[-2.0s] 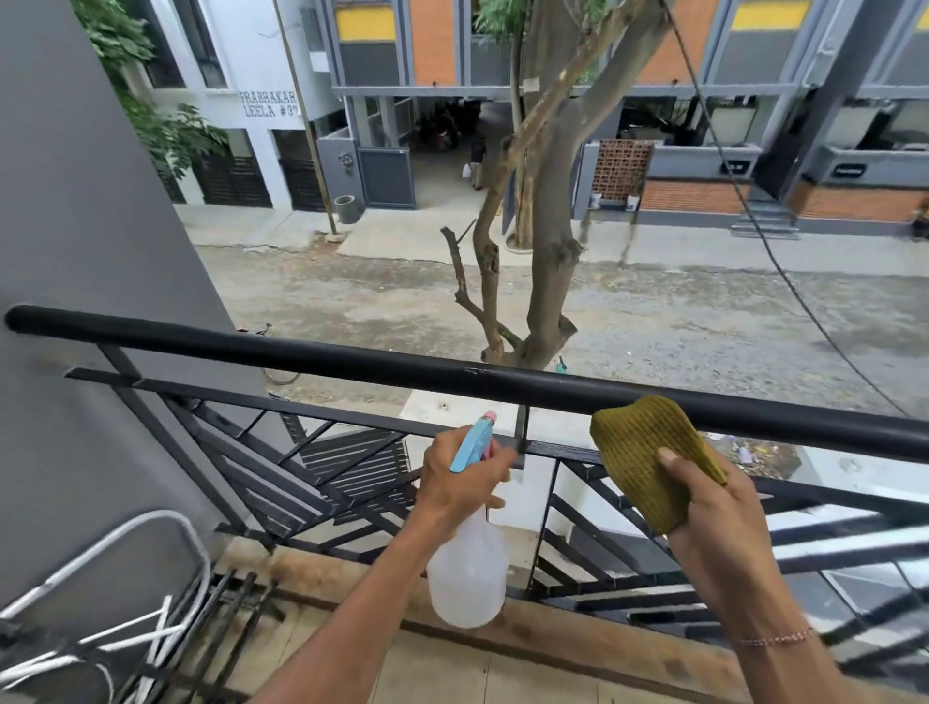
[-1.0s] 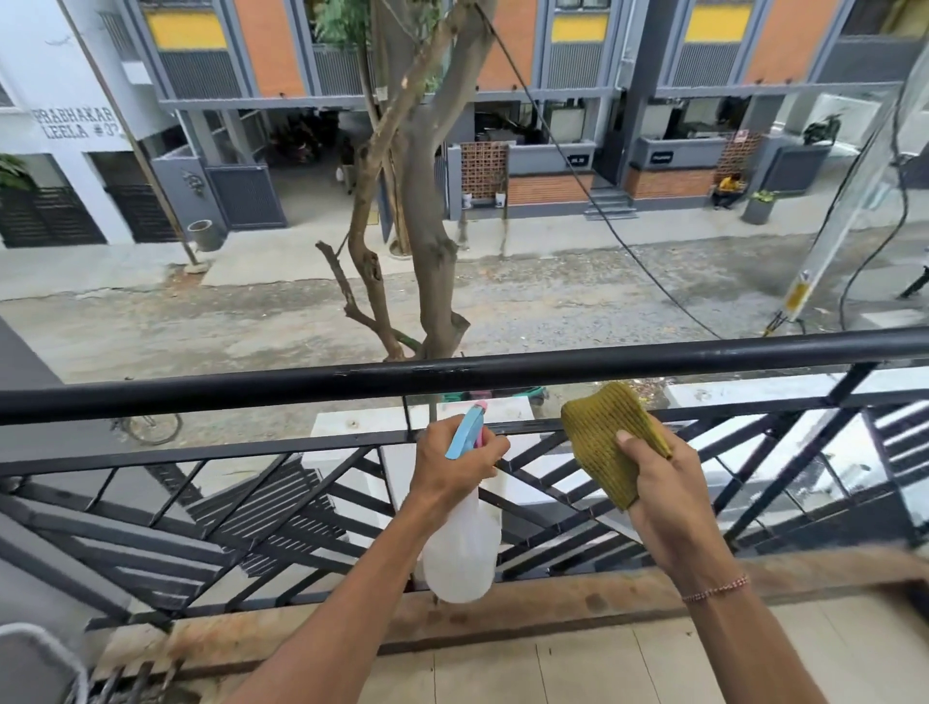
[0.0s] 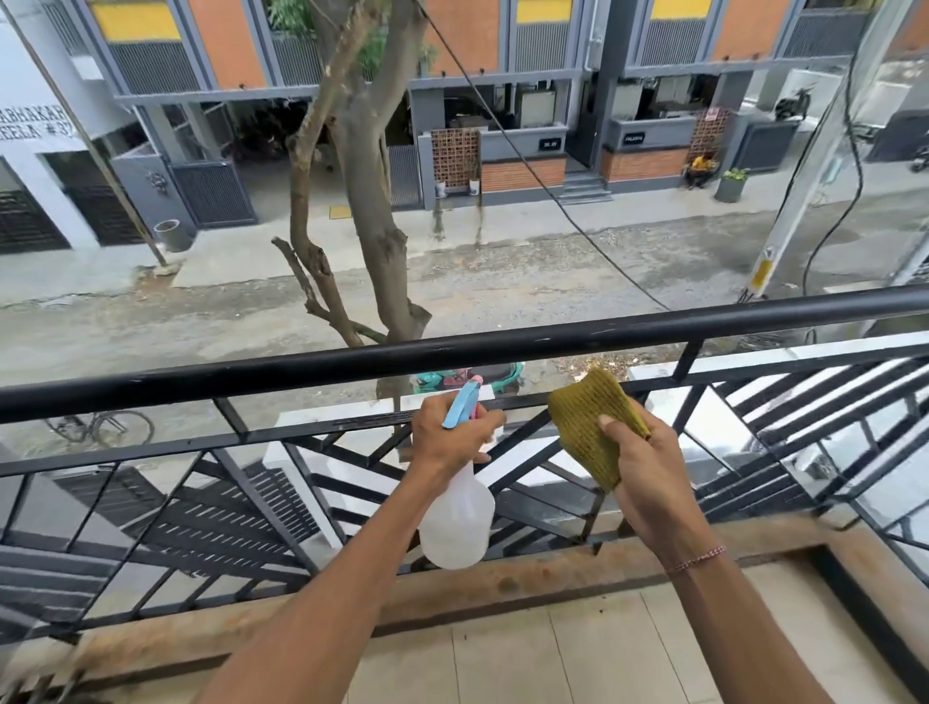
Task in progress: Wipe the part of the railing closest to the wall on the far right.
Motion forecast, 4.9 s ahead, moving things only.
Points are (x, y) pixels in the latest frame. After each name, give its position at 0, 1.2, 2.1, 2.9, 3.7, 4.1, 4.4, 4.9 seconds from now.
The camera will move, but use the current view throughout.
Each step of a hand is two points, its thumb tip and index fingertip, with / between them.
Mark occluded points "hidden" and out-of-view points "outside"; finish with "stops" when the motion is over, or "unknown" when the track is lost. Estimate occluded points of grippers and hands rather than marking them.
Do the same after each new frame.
white spray bottle with blue trigger: (456, 505) (626, 461) (727, 469) (722, 432) (647, 432) (611, 436) (556, 447) (450, 466)
olive-yellow cleaning cloth: (594, 422) (729, 357) (820, 340) (701, 294) hidden hidden hidden hidden
left hand: (497, 416)/(488, 423) (649, 386)/(644, 395) (736, 389)/(728, 397) (721, 358)/(716, 367) (645, 359)/(641, 370) (602, 363)/(605, 371) (545, 371)/(547, 381) (456, 385)/(455, 395)
right hand: (605, 416)/(592, 396) (739, 351)/(728, 334) (824, 338)/(812, 327) (709, 330)/(699, 294) (665, 306)/(671, 322) (624, 309)/(636, 325) (569, 316)/(586, 333) (501, 322)/(521, 338)

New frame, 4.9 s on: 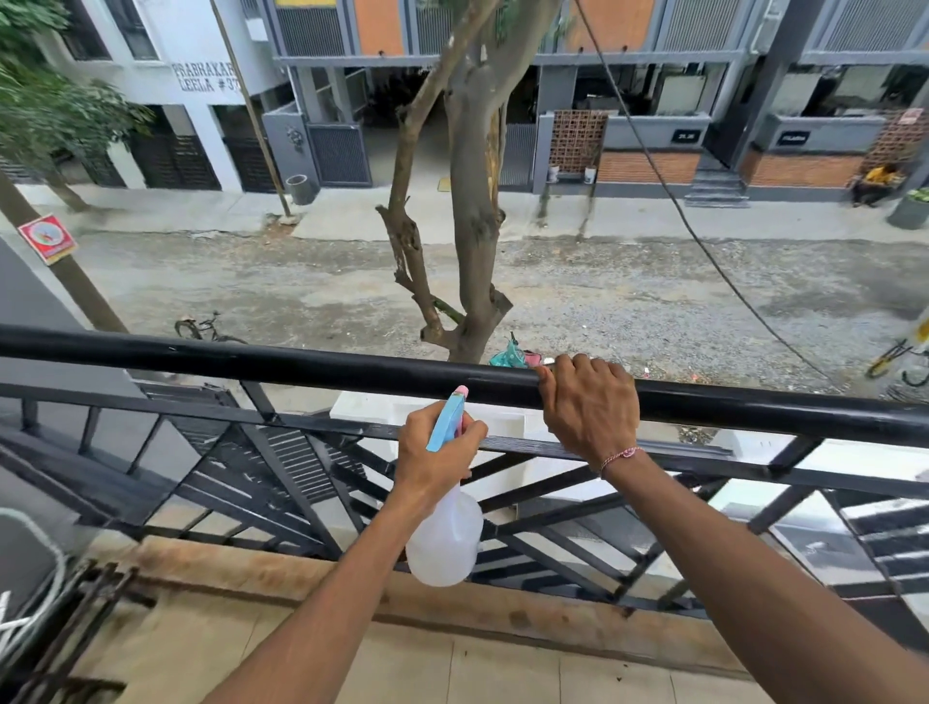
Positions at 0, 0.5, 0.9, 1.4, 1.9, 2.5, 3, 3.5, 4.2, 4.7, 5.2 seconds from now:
white spray bottle with blue trigger: (444, 523) (345, 498) (307, 480) (262, 464) (128, 460) (34, 469) (56, 473) (105, 484) (9, 480) (57, 488) (176, 490)
olive-yellow cleaning cloth: hidden hidden hidden hidden hidden hidden (170, 355) (352, 358) (130, 341) (232, 352) (384, 364)
left hand: (475, 426)/(469, 440) (386, 410)/(372, 423) (350, 399)/(338, 410) (302, 381)/(292, 399) (162, 378)/(158, 397) (79, 385)/(76, 397) (103, 385)/(100, 403) (149, 394)/(144, 409) (56, 393)/(52, 404) (117, 404)/(110, 414) (227, 407)/(229, 413)
right hand: (546, 362)/(569, 383) (457, 350)/(486, 371) (408, 347)/(439, 367) (323, 341)/(356, 363) (209, 333)/(245, 354) (100, 343)/(151, 345) (188, 377)/(170, 337) (324, 396)/(342, 350) (102, 369)/(122, 332) (249, 383)/(228, 338) (363, 395)/(372, 355)

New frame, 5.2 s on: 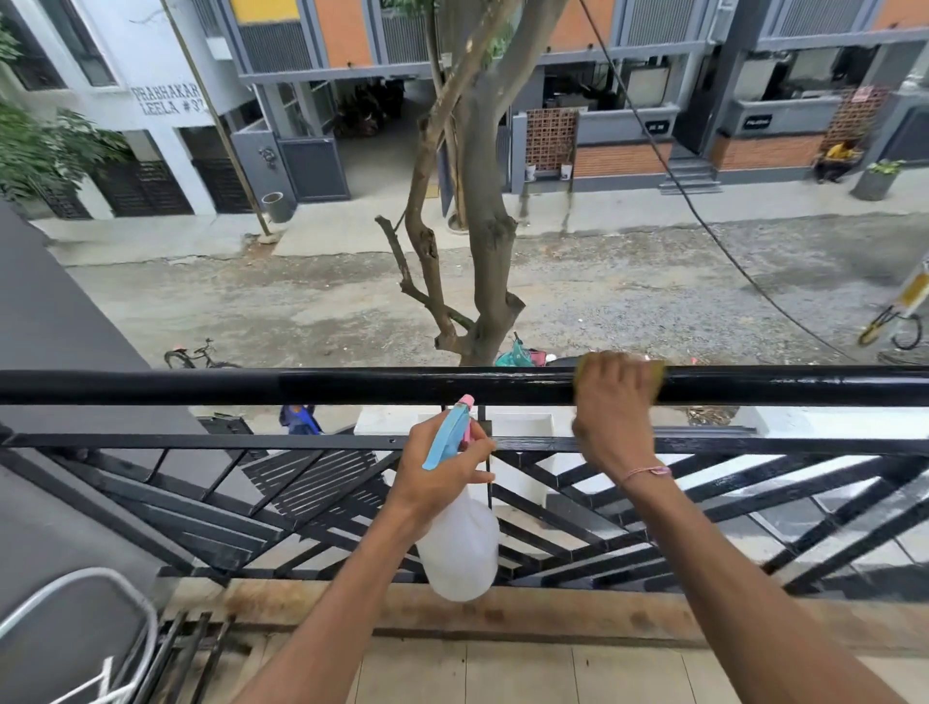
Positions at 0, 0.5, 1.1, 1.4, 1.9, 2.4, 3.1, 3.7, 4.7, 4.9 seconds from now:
white spray bottle with blue trigger: (459, 534) (516, 528) (618, 528) (690, 538) (804, 554) (790, 566) outside outside outside outside
olive-yellow cleaning cloth: (618, 376) (510, 370) (808, 378) (872, 375) (832, 375) (785, 380) outside outside outside outside
left hand: (491, 438)/(483, 445) (544, 427)/(549, 431) (659, 440)/(668, 450) (726, 448)/(725, 455) (820, 453)/(830, 461) (809, 459)/(822, 462) outside outside outside outside
right hand: (606, 411)/(591, 368) (531, 413)/(520, 365) (841, 414)/(815, 365) (894, 404)/(872, 379) (860, 395)/(830, 384) (800, 420)/(767, 377) outside outside outside outside

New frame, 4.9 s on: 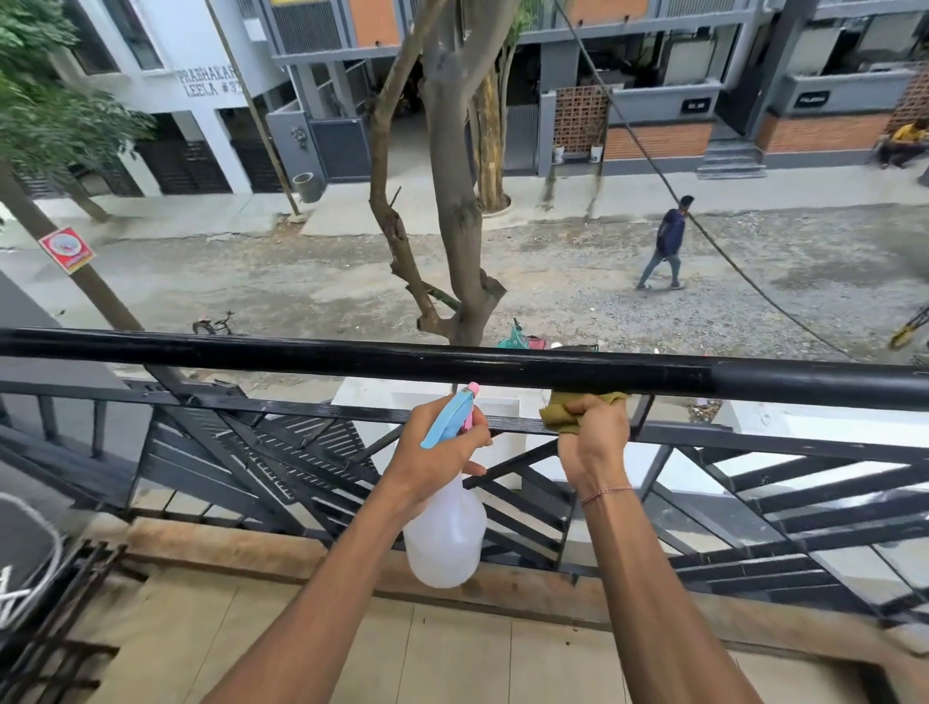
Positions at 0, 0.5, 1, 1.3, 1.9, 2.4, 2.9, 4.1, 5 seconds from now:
white spray bottle with blue trigger: (444, 520) (388, 513) (289, 514) (226, 511) (140, 486) (78, 465) (32, 473) (217, 463) (397, 481)
olive-yellow cleaning cloth: (572, 409) (596, 409) (395, 402) (410, 391) (258, 386) (187, 374) (94, 373) (403, 356) (546, 368)
left hand: (484, 430)/(486, 430) (434, 428)/(433, 421) (334, 435)/(334, 429) (276, 432)/(274, 430) (187, 417)/(181, 413) (111, 402)/(120, 400) (82, 409)/(84, 404) (270, 403)/(265, 405) (458, 421)/(456, 421)
right hand: (562, 419)/(580, 389) (582, 415)/(615, 401) (405, 414)/(419, 394) (413, 404)/(434, 389) (265, 390)/(266, 378) (175, 379)/(189, 359) (108, 377)/(84, 363) (406, 401)/(419, 331) (534, 399)/(563, 354)

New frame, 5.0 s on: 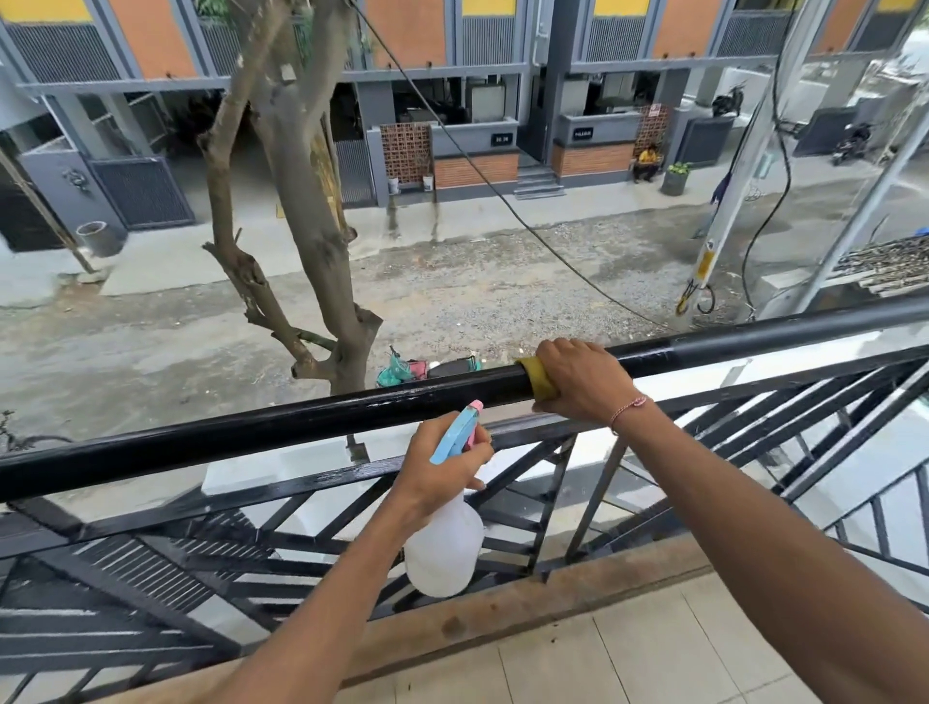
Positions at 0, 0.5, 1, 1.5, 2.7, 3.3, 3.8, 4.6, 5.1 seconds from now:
white spray bottle with blue trigger: (443, 533) (497, 525) (544, 524) (619, 517) (655, 511) (645, 529) (651, 518) (667, 516) (641, 535)
olive-yellow cleaning cloth: (539, 377) (568, 370) (574, 364) (656, 350) (699, 343) (700, 343) (705, 340) (692, 351) (619, 393)
left hand: (487, 449)/(486, 450) (532, 450)/(535, 449) (575, 450)/(578, 446) (629, 440)/(631, 435) (659, 439)/(663, 435) (654, 455)/(654, 451) (656, 442)/(661, 440) (670, 436)/(673, 440) (639, 449)/(641, 450)
right hand: (536, 410)/(550, 361) (533, 394)/(570, 356) (591, 391)/(573, 345) (677, 380)/(662, 331) (711, 375)/(712, 327) (715, 372)/(710, 329) (719, 366)/(716, 323) (685, 392)/(693, 344) (606, 393)/(610, 389)

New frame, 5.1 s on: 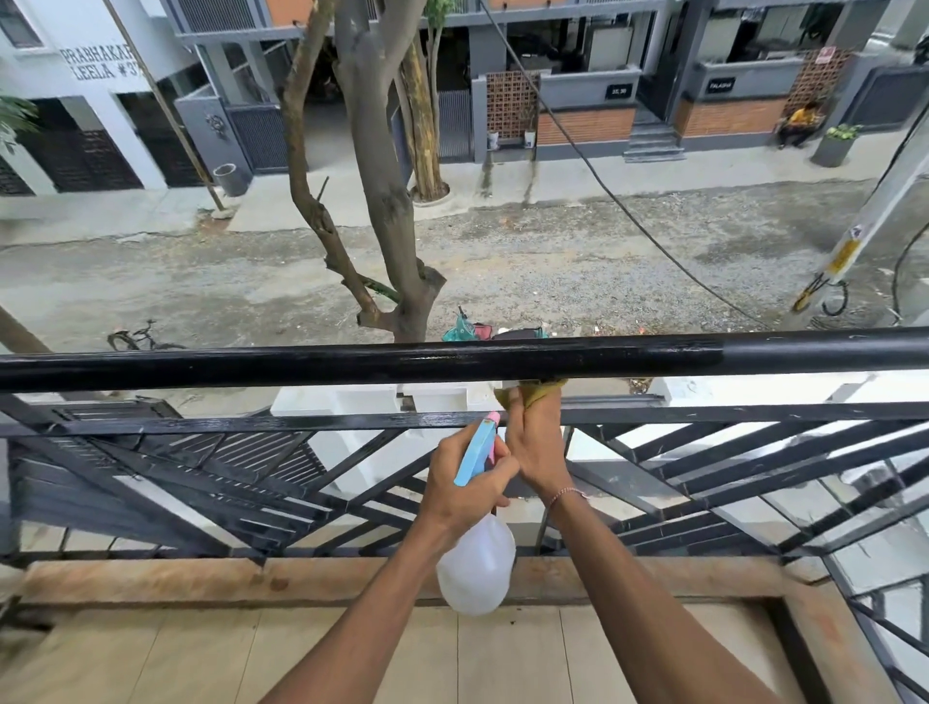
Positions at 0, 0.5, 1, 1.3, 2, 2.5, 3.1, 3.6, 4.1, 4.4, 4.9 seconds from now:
white spray bottle with blue trigger: (476, 549) (452, 533) (410, 537) (407, 538) (447, 539) (543, 543) (632, 576) (676, 579) (714, 575) (733, 575) (757, 584)
olive-yellow cleaning cloth: (528, 392) (537, 398) (522, 417) (459, 404) (546, 442) (598, 414) (726, 423) (793, 444) (834, 463) (862, 485) (907, 505)
left hand: (513, 458)/(509, 459) (499, 450)/(494, 451) (458, 457)/(451, 461) (452, 456)/(446, 457) (498, 467)/(496, 468) (564, 461)/(564, 464) (634, 484)/(637, 494) (695, 493)/(693, 500) (742, 491)/(742, 498) (769, 494)/(764, 502) (809, 504)/(803, 510)
right hand: (514, 390)/(519, 386) (480, 413)/(519, 408) (515, 454)/(514, 403) (460, 453)/(460, 399) (561, 459)/(553, 435) (614, 452)/(616, 395) (743, 441)/(738, 403) (815, 466)/(804, 432) (858, 482)/(841, 450) (890, 508)/(872, 471) outside/(915, 486)

